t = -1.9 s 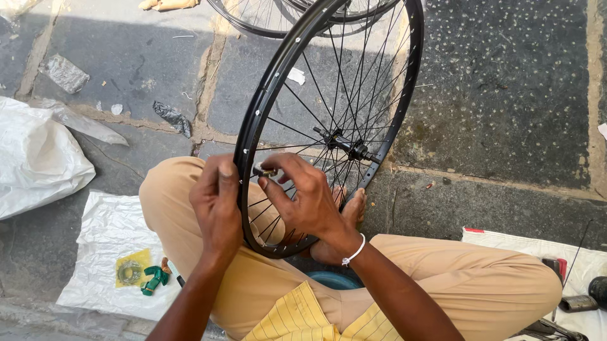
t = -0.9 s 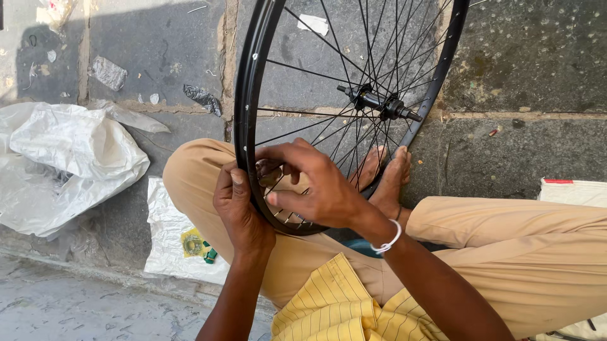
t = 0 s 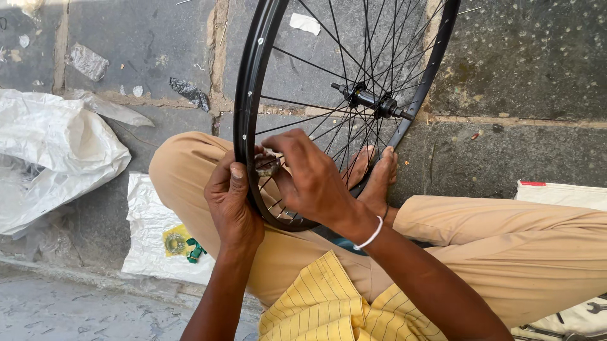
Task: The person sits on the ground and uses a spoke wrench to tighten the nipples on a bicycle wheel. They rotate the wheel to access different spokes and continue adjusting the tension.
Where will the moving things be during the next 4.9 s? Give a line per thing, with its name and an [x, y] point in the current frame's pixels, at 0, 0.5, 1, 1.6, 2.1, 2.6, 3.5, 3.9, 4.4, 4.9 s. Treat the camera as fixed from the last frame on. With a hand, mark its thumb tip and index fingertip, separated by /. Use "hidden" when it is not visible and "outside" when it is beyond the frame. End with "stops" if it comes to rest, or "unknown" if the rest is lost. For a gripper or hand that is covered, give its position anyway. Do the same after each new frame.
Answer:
black spoked bicycle wheel: [363, 98] [361, 97] [359, 94] [362, 96] [361, 103] [357, 98] [361, 100] [356, 96] [371, 97] [376, 98]
round metal spoke wrench: [267, 165] [262, 166] [263, 162] [272, 162] [267, 169] [262, 162] [266, 165] [293, 135] [268, 169] [265, 166]
left hand: [234, 167]/[246, 161] [235, 165]/[244, 162] [233, 161]/[245, 166] [241, 164]/[251, 158] [239, 168]/[248, 160] [238, 164]/[247, 161] [238, 166]/[246, 158] [216, 133]/[248, 147] [235, 171]/[245, 168] [234, 174]/[245, 166]
right hand: [271, 173]/[273, 147] [268, 170]/[259, 137] [268, 178]/[260, 153] [277, 170]/[277, 147] [274, 170]/[263, 137] [274, 183]/[268, 158] [271, 179]/[258, 145] [288, 153]/[296, 132] [278, 178]/[269, 158] [272, 180]/[265, 155]

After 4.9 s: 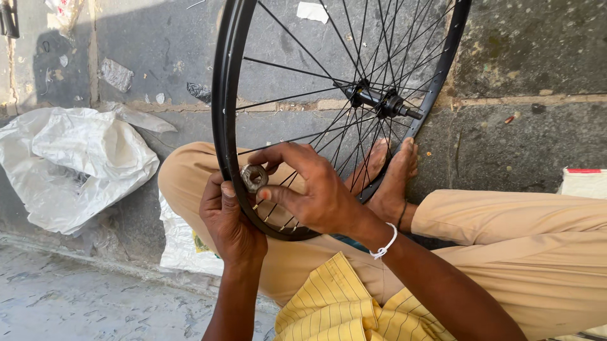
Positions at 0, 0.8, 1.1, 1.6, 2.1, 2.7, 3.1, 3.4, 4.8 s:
black spoked bicycle wheel: [368, 98] [341, 112] [345, 105] [352, 105] [353, 106] [335, 133] [348, 110] [344, 112] [343, 116]
round metal spoke wrench: [253, 177] [263, 170] [260, 167] [253, 170] [260, 169] [282, 169] [272, 176] [273, 177] [260, 185]
left hand: [225, 185]/[237, 175] [228, 178]/[240, 167] [229, 175]/[237, 162] [230, 171]/[240, 167] [234, 175]/[243, 160] [226, 150]/[249, 172] [247, 178]/[264, 190] [243, 183]/[256, 177] [236, 181]/[252, 177]
right hand: [262, 190]/[252, 166] [264, 170]/[256, 142] [257, 181]/[254, 147] [260, 191]/[249, 162] [260, 182]/[257, 155] [281, 188]/[288, 172] [277, 197]/[270, 166] [277, 194]/[277, 169] [273, 200]/[268, 178]

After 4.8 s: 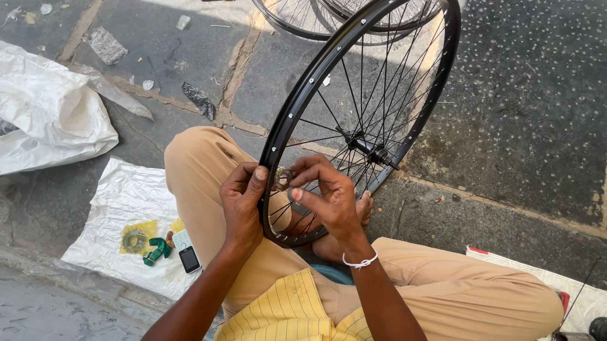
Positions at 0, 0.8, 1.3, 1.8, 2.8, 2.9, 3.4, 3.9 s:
round metal spoke wrench: [283, 178] [283, 179] [300, 146] [284, 152] stops
left hand: [261, 170]/[270, 173] [261, 174]/[268, 168] [259, 137]/[265, 156] [262, 143]/[266, 144] [257, 147]/[265, 147] [259, 145]/[267, 146] [261, 147]/[264, 146] [259, 147]/[261, 147]
right hand: [290, 193]/[291, 174] [279, 188]/[284, 154] [298, 160]/[308, 143] [289, 159]/[283, 140] [273, 162]/[288, 146] [268, 167]/[285, 156] [274, 165]/[279, 135] [279, 171]/[279, 144]

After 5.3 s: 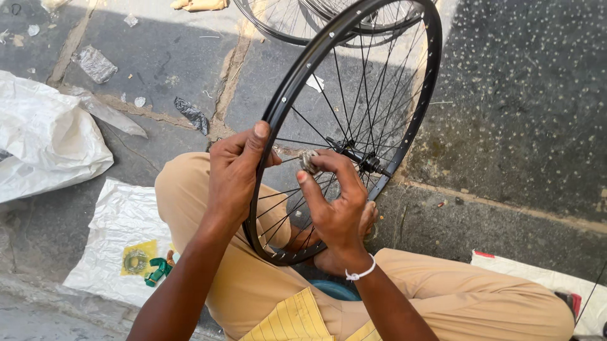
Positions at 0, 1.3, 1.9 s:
black spoked bicycle wheel: [351, 154] [366, 143] [370, 150]
round metal spoke wrench: [308, 161] [281, 175] [291, 178]
left hand: [258, 127]/[272, 157] [261, 164]/[273, 167] [271, 172]/[283, 172]
right hand: [302, 170]/[315, 154] [281, 188]/[290, 179] [291, 183]/[300, 170]

